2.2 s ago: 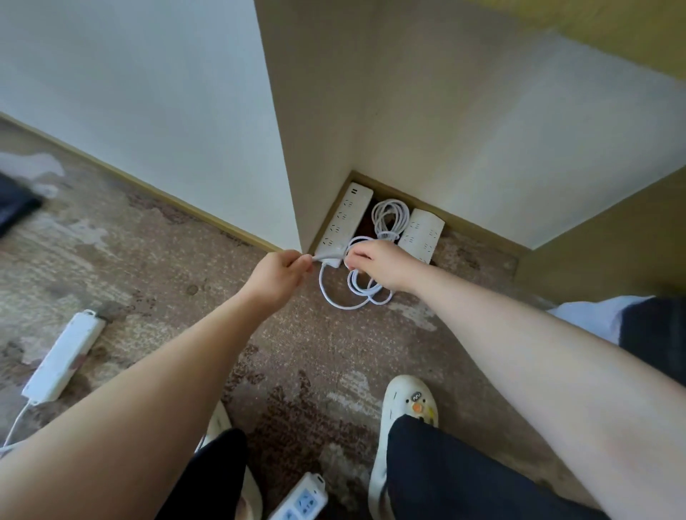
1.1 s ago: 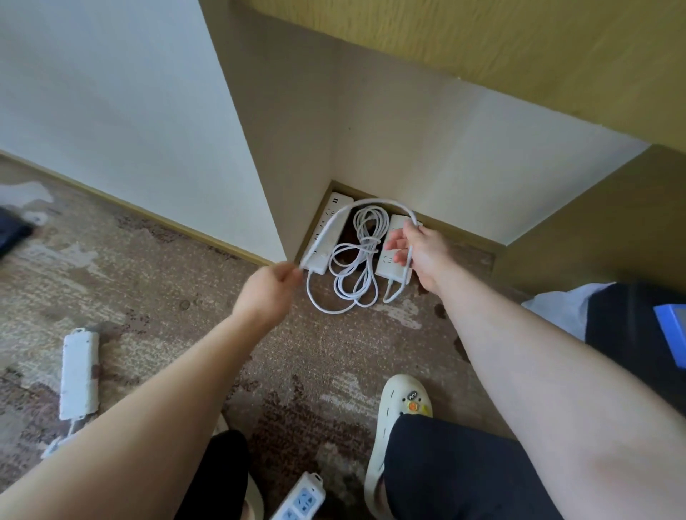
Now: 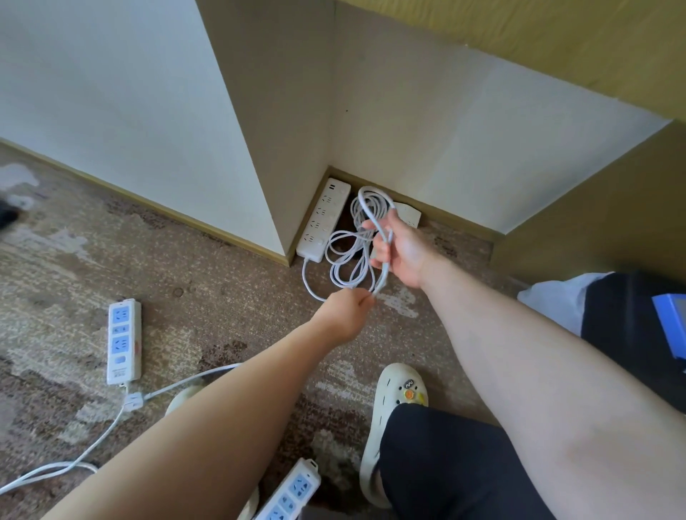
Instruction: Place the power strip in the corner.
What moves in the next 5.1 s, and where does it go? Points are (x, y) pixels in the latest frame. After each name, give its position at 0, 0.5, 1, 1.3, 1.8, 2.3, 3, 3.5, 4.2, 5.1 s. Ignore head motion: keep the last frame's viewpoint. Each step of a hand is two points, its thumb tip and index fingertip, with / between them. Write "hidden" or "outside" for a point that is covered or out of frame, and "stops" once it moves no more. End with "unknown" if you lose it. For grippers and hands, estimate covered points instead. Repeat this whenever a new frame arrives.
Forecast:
white power cable: (383, 231) (396, 229) (399, 227) (393, 232) (431, 241) (363, 263) (359, 268) (369, 247) (367, 235) (363, 244)
left hand: (369, 297)/(369, 315) (339, 299)/(333, 316) (316, 313)/(314, 327) (295, 314)/(289, 326) (291, 320)/(287, 334) (352, 282)/(344, 295) (349, 264)/(337, 277) (325, 275)/(321, 292) (313, 264)/(321, 283) (348, 239)/(360, 244)
right hand: (391, 211)/(362, 231) (383, 234)/(387, 228) (390, 225)/(386, 235) (385, 224)/(380, 242) (430, 207)/(424, 234) (355, 251)/(356, 265) (348, 254)/(344, 269) (369, 240)/(372, 260) (371, 232)/(379, 252) (362, 246)/(370, 263)

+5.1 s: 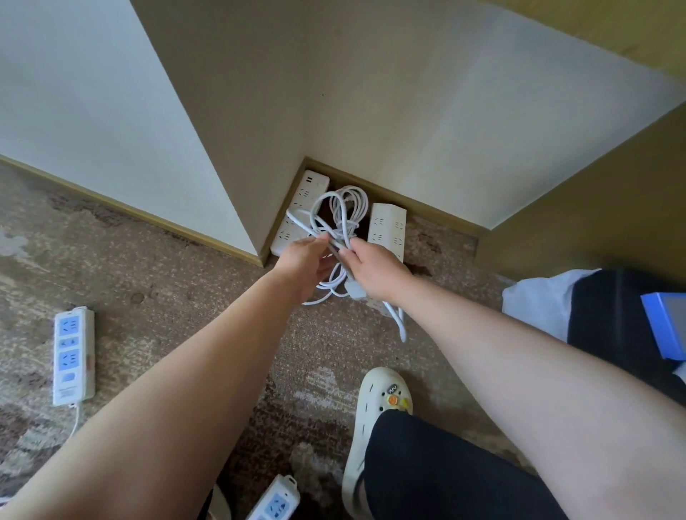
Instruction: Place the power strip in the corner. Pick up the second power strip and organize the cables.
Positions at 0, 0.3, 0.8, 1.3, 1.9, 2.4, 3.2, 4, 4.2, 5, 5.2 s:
white power cable: (341, 244) (335, 252) (334, 247) (343, 235) (325, 252) (341, 237) (345, 239) (337, 241) (332, 245) stops
left hand: (325, 239)/(338, 244) (347, 231)/(338, 251) (335, 214)/(338, 230) (351, 229)/(353, 237) (326, 234)/(325, 240) (348, 221)/(342, 218) (335, 241)/(337, 208) (341, 251)/(335, 226) (301, 280)/(304, 252) (91, 382)/(74, 356) (93, 377)/(53, 373)
right hand: (340, 247)/(349, 265) (335, 256)/(340, 264) (322, 303)/(352, 257) (341, 279)/(350, 262) (359, 252)/(374, 234) (370, 267)/(386, 243) (394, 281)/(376, 249) (372, 282)/(367, 252) (338, 287)/(327, 270) (185, 388)/(155, 373) (109, 363)/(66, 350)

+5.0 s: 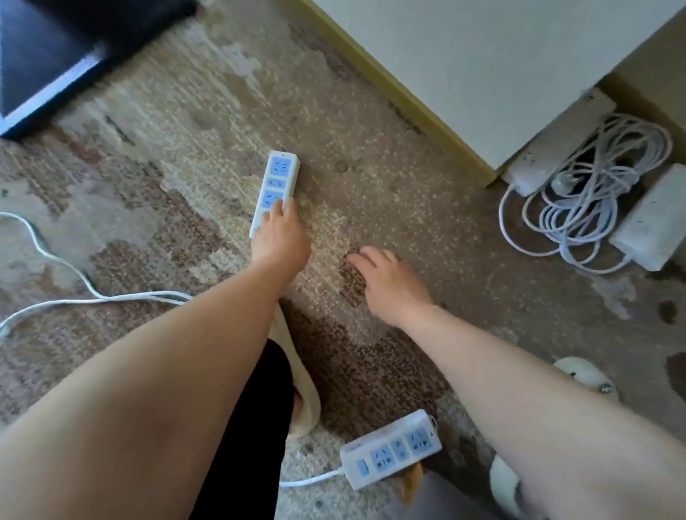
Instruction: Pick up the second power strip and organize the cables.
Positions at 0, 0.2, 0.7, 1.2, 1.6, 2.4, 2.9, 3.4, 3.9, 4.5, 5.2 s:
white power strip with blue sockets: (274, 194) (272, 188) (327, 191) hidden hidden hidden hidden hidden hidden hidden outside
white power cable: (96, 295) (96, 295) (133, 265) hidden hidden hidden hidden hidden hidden hidden (592, 161)
left hand: (296, 231)/(287, 198) (285, 227)/(252, 208) (278, 221)/(269, 210) unknown
right hand: (376, 279)/(351, 250) (309, 219)/(278, 189) (340, 209)/(327, 178) unknown

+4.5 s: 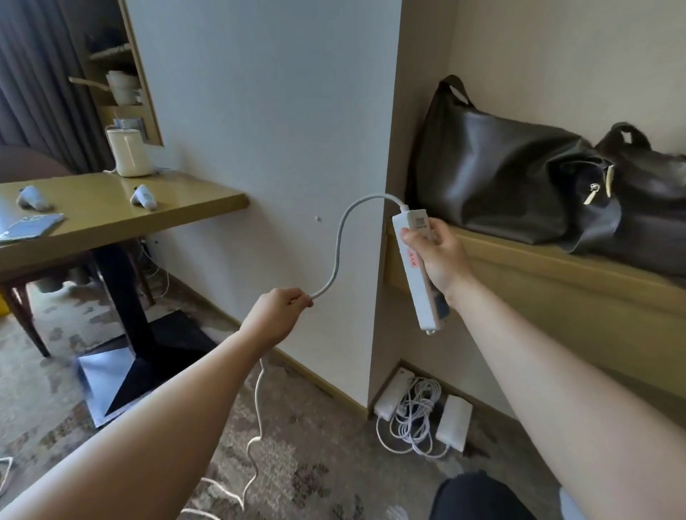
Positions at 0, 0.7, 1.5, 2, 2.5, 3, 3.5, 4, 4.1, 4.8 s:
white power strip with blue sockets: (420, 270) (427, 384) (430, 398) (439, 400) (431, 383) stops
white power cable: (313, 297) (361, 393) (373, 430) (393, 417) (395, 413) (379, 394) (384, 395) (407, 403) (408, 403) (417, 404)
left hand: (307, 294)/(314, 306) (358, 389)/(355, 397) (369, 416)/(366, 426) (391, 409)/(390, 416) (393, 407)/(395, 408) (361, 400)/(364, 407) (358, 403)/(363, 410) (401, 423)/(405, 434) (402, 424)/(406, 436) (391, 436)/(387, 446)
right hand: (402, 231)/(409, 229) (413, 381)/(417, 372) (442, 415)/(418, 407) (440, 425)/(432, 422) (394, 416)/(392, 426) (408, 388)/(406, 399) (426, 385)/(422, 395) (411, 399)/(401, 405) (411, 400)/(401, 407) (417, 393)/(409, 395)

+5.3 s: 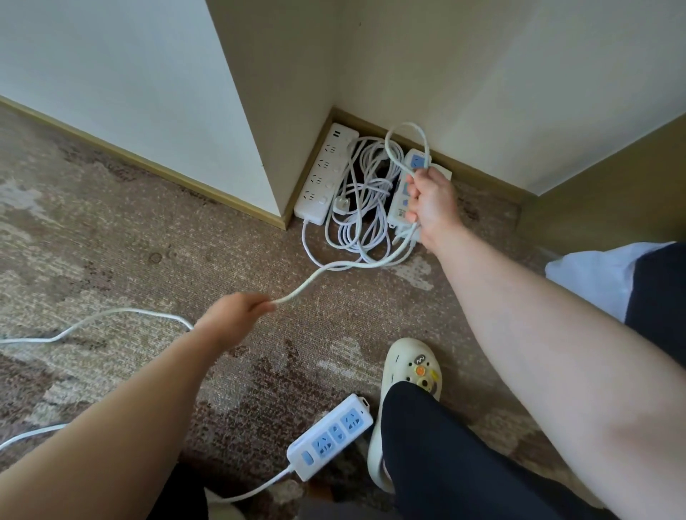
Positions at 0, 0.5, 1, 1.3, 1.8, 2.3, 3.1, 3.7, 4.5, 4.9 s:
white power cable: (407, 231) (362, 212) (369, 215) (350, 215) (353, 213) (371, 203) (373, 223) (374, 219) (393, 216) (400, 204)
left hand: (275, 306)/(273, 316) (342, 245)/(332, 262) (310, 237)/(304, 252) (303, 213)/(292, 237) (308, 218)/(313, 233) (271, 241)/(274, 253) (357, 249)/(352, 267) (369, 248)/(363, 268) (347, 287)/(337, 304) (313, 261)/(304, 276)
right hand: (418, 173)/(407, 181) (359, 196)/(354, 210) (371, 190)/(370, 207) (359, 203)/(359, 220) (345, 209)/(374, 227) (373, 196)/(397, 218) (375, 211)/(362, 215) (368, 196)/(359, 218) (396, 184)/(384, 194) (404, 175)/(390, 192)

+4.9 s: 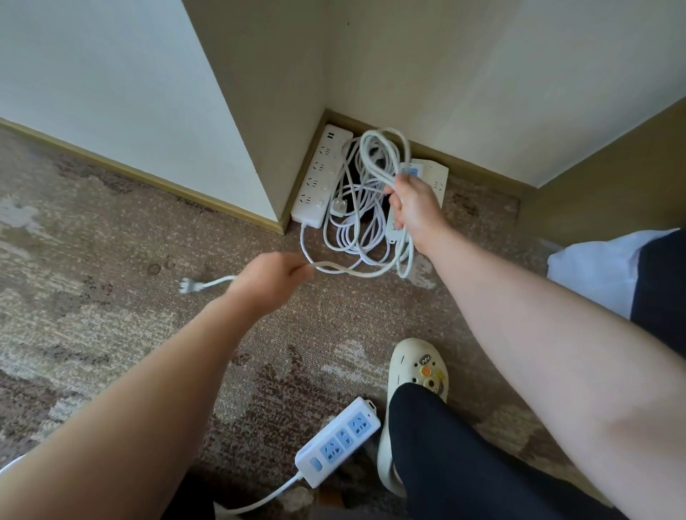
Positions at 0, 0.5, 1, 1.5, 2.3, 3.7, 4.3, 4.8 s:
white power cable: (397, 204) (406, 202) (360, 231) (354, 227) (368, 212) (365, 210) (352, 213) (370, 183)
left hand: (311, 266)/(303, 281) (294, 297)/(297, 300) (356, 245)/(347, 257) (355, 225)/(355, 239) (301, 209)/(311, 223) (378, 230)/(366, 237) (352, 221)/(348, 234) (369, 182)/(362, 183)
right hand: (399, 174)/(386, 192) (406, 176)/(406, 195) (355, 207)/(351, 225) (350, 203)/(348, 225) (358, 201)/(372, 220) (369, 215)/(361, 217) (405, 230)/(407, 210) (393, 168)/(408, 146)

